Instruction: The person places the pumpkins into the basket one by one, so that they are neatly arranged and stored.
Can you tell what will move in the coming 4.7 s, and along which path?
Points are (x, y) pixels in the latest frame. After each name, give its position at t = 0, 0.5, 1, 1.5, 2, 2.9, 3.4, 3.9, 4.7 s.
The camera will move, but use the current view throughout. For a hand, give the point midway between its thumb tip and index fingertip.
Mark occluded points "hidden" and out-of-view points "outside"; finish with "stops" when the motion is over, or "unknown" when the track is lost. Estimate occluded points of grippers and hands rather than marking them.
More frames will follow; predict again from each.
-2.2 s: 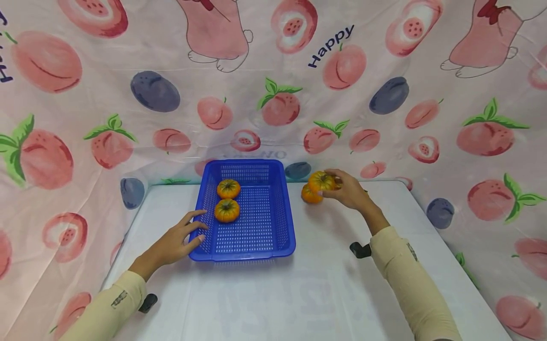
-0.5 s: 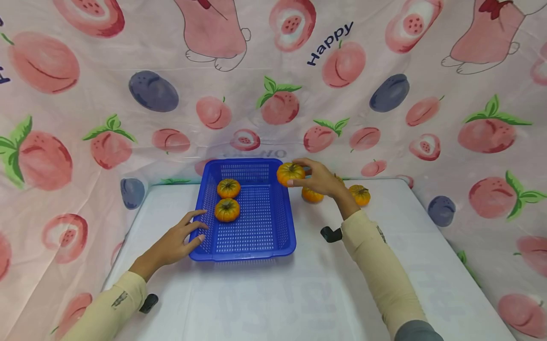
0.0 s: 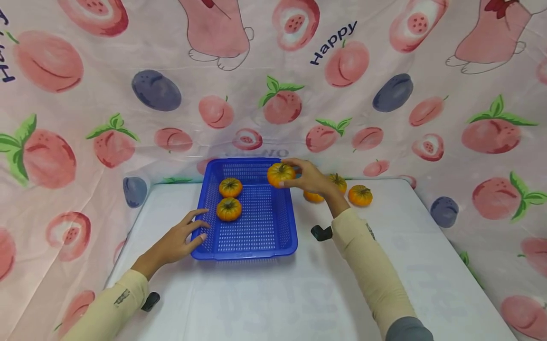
small orange pumpkin: (281, 175) (270, 176) (262, 180) (259, 183) (252, 186) (248, 195) (247, 198) (247, 202) (235, 207)
small orange pumpkin: (229, 209) (229, 209) (229, 209) (229, 209) (229, 209) (229, 209) (226, 212) (225, 214) (224, 228)
right hand: (281, 172) (271, 173) (264, 177) (259, 180) (253, 183) (250, 192) (249, 194) (249, 199) (239, 204)

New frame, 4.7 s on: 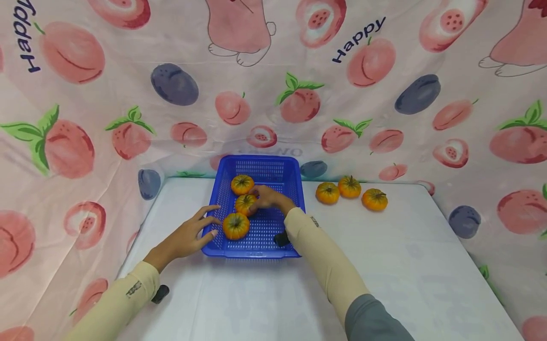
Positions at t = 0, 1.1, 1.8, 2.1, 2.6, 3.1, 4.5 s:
right hand: (251, 202) (243, 202) (249, 196) (254, 186) (282, 171) (325, 173) (379, 198)

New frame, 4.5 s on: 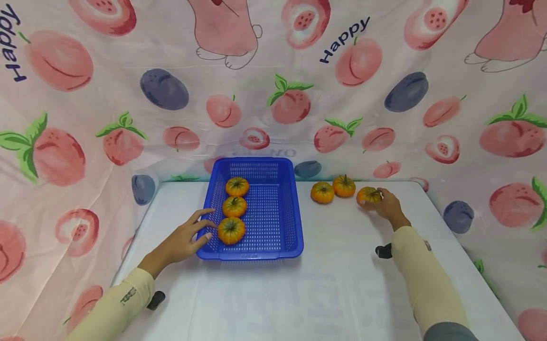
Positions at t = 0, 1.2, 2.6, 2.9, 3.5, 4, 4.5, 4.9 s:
small orange pumpkin: (369, 198) (368, 202) (352, 185) (346, 185) (331, 183) (314, 180) (297, 179) (286, 175)
right hand: (373, 196) (370, 199) (352, 184) (346, 183) (331, 182) (315, 178) (298, 177) (288, 173)

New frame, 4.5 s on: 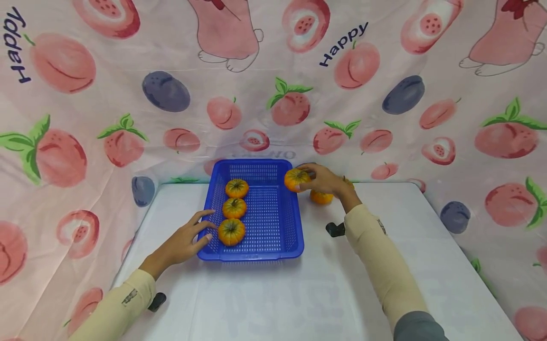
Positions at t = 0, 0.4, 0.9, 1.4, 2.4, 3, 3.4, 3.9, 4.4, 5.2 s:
small orange pumpkin: (297, 180) (286, 176) (277, 175) (266, 177) (262, 186) stops
right hand: (298, 178) (288, 174) (279, 173) (267, 174) (264, 183) (264, 187) (263, 187) (264, 187) (264, 179) (279, 162)

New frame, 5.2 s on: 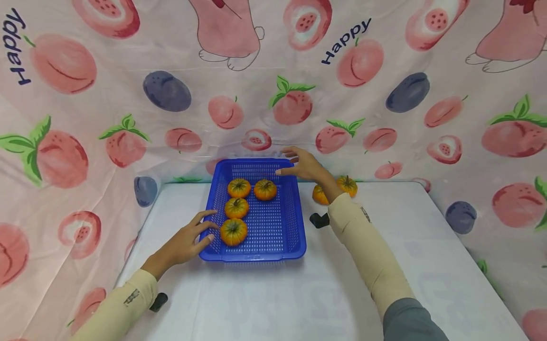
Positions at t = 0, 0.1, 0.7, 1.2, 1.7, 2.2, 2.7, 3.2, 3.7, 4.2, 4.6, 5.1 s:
small orange pumpkin: (321, 194) (321, 194) (321, 194) (321, 194) (324, 194) (324, 193) (323, 194) (324, 196) (325, 196) (325, 192) (320, 185) (306, 181)
right hand: (281, 162) (287, 163) (318, 179) (326, 189) (325, 190) (327, 190) (326, 191) (327, 192) (327, 193) (327, 189) (323, 183) (307, 179)

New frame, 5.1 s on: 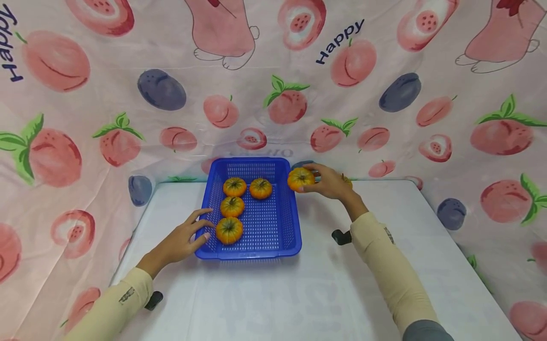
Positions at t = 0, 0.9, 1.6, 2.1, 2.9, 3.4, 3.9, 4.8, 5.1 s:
small orange pumpkin: (301, 179) (274, 186) (264, 193) (260, 199) (258, 209) stops
right hand: (302, 178) (275, 183) (266, 191) (262, 197) (260, 204) (260, 205) (260, 205) (261, 186) (277, 178)

